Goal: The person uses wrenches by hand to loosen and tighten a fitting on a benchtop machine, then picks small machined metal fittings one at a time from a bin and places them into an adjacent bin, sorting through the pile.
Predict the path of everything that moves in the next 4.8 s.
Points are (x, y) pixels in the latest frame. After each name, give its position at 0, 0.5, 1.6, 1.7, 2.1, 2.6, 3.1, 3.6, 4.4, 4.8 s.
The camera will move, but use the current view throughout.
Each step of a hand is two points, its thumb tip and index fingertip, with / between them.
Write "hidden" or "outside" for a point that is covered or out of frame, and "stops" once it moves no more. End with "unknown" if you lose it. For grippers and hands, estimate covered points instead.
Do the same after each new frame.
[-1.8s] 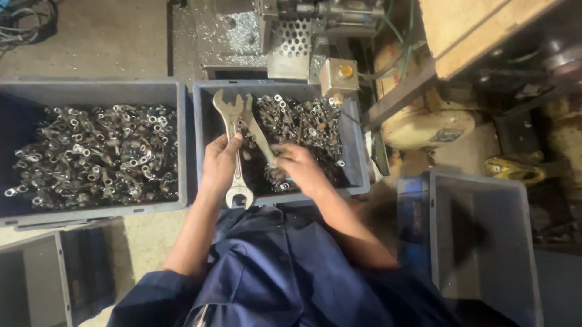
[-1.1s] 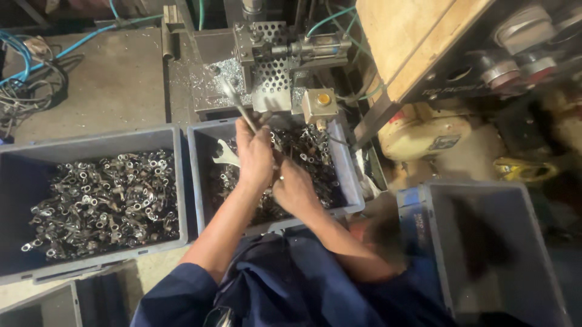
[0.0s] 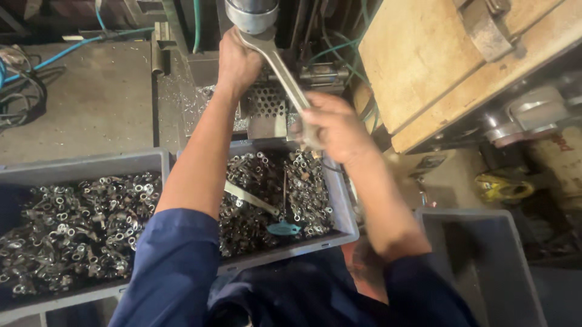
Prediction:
large double open-ended wrench: (287, 84) (222, 106) (216, 88) (217, 87) (218, 86) (216, 89) (219, 89) (190, 57) (180, 61) (195, 68)
flat single-ended wrench: (246, 196) (246, 196) (281, 132) (289, 102) (292, 88) (290, 96) (267, 93) (230, 83) (208, 68) (277, 126)
metal spindle chuck fitting: (256, 39) hidden hidden hidden (258, 55) (257, 56) (258, 57) (256, 46) (247, 43) (254, 46)
left hand: (271, 43)/(268, 32) (231, 127)/(210, 123) (217, 110)/(208, 107) (216, 109)/(205, 105) (216, 110)/(208, 109) (217, 111)/(211, 108) (218, 112)/(210, 114) (167, 83)/(144, 71) (169, 75)/(147, 72) (184, 85)/(162, 87)
right hand: (306, 113)/(291, 97) (224, 98)/(225, 95) (295, 142)/(293, 140) (303, 120)/(298, 116) (300, 96)/(294, 91) (299, 109)/(292, 100) (265, 103)/(265, 90) (211, 79)/(207, 82) (179, 43)/(166, 52) (270, 122)/(261, 123)

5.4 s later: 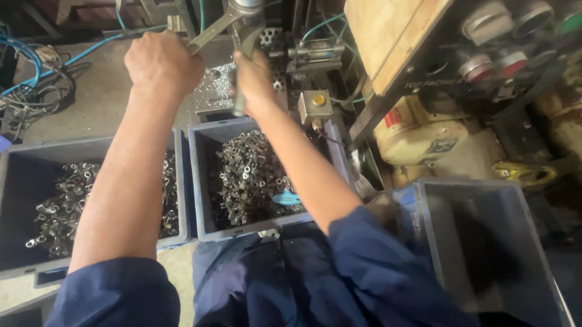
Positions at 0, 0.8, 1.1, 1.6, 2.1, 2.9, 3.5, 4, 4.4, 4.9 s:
large double open-ended wrench: (198, 42) (197, 36) (188, 36) (187, 37) (188, 39) (204, 81) (207, 57) (240, 69) (267, 64) (218, 49)
flat single-ended wrench: (244, 64) (229, 53) (223, 46) (221, 41) (215, 39) (222, 152) (271, 185) (272, 194) (272, 191) (277, 190)
left hand: (191, 56)/(173, 58) (186, 65)/(168, 63) (175, 56)/(159, 50) (185, 53)/(160, 51) (178, 56)/(158, 55) (199, 94)/(179, 98) (214, 79)/(186, 85) (250, 77)/(240, 86) (276, 62)/(275, 62) (233, 50)/(232, 54)
right hand: (238, 50)/(238, 51) (204, 37)/(203, 37) (202, 28)/(203, 24) (196, 22)/(203, 18) (187, 10)/(193, 16) (216, 166)/(209, 156) (266, 198)/(257, 187) (264, 202)/(263, 196) (265, 202)/(265, 198) (270, 200)/(271, 198)

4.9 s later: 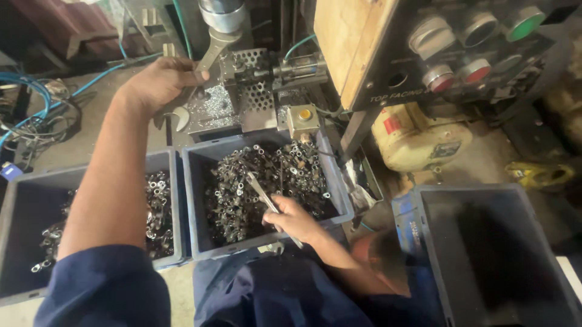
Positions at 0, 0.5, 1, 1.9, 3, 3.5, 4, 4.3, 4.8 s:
large double open-ended wrench: (199, 73) (181, 58) (183, 57) (176, 62) (181, 67) (182, 66) (182, 68) (186, 68) (188, 67)
flat single-ended wrench: (271, 205) (293, 140) (275, 80) (236, 82) (202, 95) (245, 105) (267, 78) (220, 81) (200, 137)
left hand: (213, 72)/(214, 75) (188, 71)/(170, 58) (184, 68)/(170, 57) (168, 80)/(151, 69) (175, 83)/(162, 81) (173, 82)/(160, 80) (174, 81)/(161, 81) (180, 83)/(164, 81) (182, 86)/(166, 82)
right hand: (264, 216)/(264, 214) (290, 152)/(283, 141) (280, 79)/(268, 68) (228, 79)/(228, 84) (182, 90)/(182, 103) (247, 119)/(244, 118) (273, 75)/(269, 74) (210, 87)/(220, 78) (194, 149)/(198, 133)

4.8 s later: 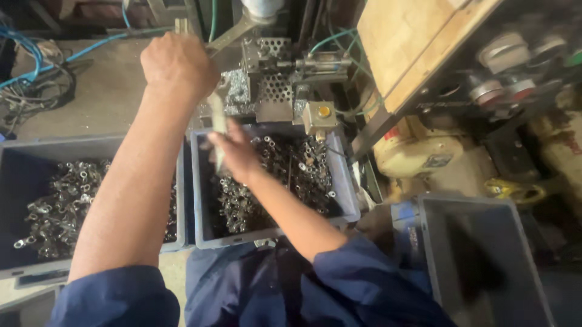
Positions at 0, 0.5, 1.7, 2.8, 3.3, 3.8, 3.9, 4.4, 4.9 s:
large double open-ended wrench: (215, 48) (212, 50) (222, 52) (240, 192) (247, 194) stops
flat single-ended wrench: (218, 123) (297, 72) hidden (277, 188) (281, 193) stops
metal spindle chuck fitting: (260, 25) (263, 29) (261, 26) (263, 31) (267, 38) (272, 41) (273, 40) stops
left hand: (208, 67)/(190, 61) (202, 68)/(188, 64) (227, 58)/(195, 64) (238, 208)/(225, 209) (224, 142)/(216, 139) (226, 145)/(222, 141) stops
right hand: (208, 133)/(212, 118) (300, 76)/(288, 66) (199, 15)/(191, 32) (273, 173)/(276, 167) (267, 51)/(263, 50) (271, 58)/(268, 54) (272, 56)/(269, 50) (276, 53)/(274, 48) (273, 53)/(269, 50)

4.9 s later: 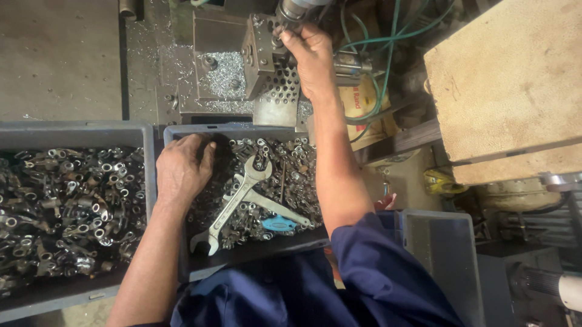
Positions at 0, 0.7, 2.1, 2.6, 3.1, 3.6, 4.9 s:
metal spindle chuck fitting: (290, 16) (285, 18) (270, 11) (276, 11) (278, 13) (285, 10) (285, 10)
left hand: (212, 144)/(203, 144) (209, 136)/(203, 130) (285, 36)/outside (295, 24)/outside (295, 29)/(280, 6) (292, 28)/(279, 7) (290, 32)/(287, 1)
right hand: (283, 36)/(278, 30) (281, 36)/(278, 25) (272, 44)/(261, 25) (271, 31)/(266, 21) (270, 36)/(264, 25) (287, 11)/outside (273, 10)/outside

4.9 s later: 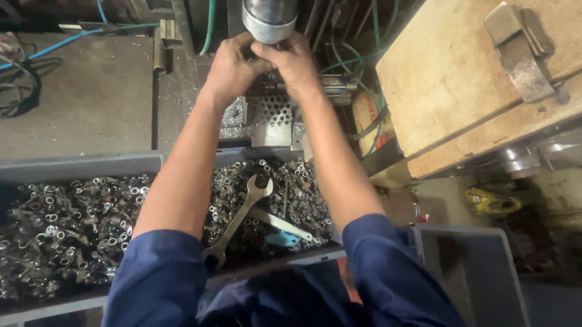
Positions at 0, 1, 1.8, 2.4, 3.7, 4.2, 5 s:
large double open-ended wrench: (236, 222) (236, 222) (234, 220) (226, 203) (314, 89) (308, 88) (279, 105)
left hand: (272, 64)/(268, 41) (230, 153)/(219, 146) (240, 218)/(232, 210) (229, 195)/(221, 194) (284, 50)/(277, 44) (288, 55)/(282, 45) (258, 64)/(237, 38)
right hand: (257, 49)/(259, 38) (284, 177)/(284, 155) (279, 235)/(279, 215) (259, 242)/(257, 218) (346, 120)/(333, 102) (331, 121)/(321, 101) (279, 134)/(271, 114)

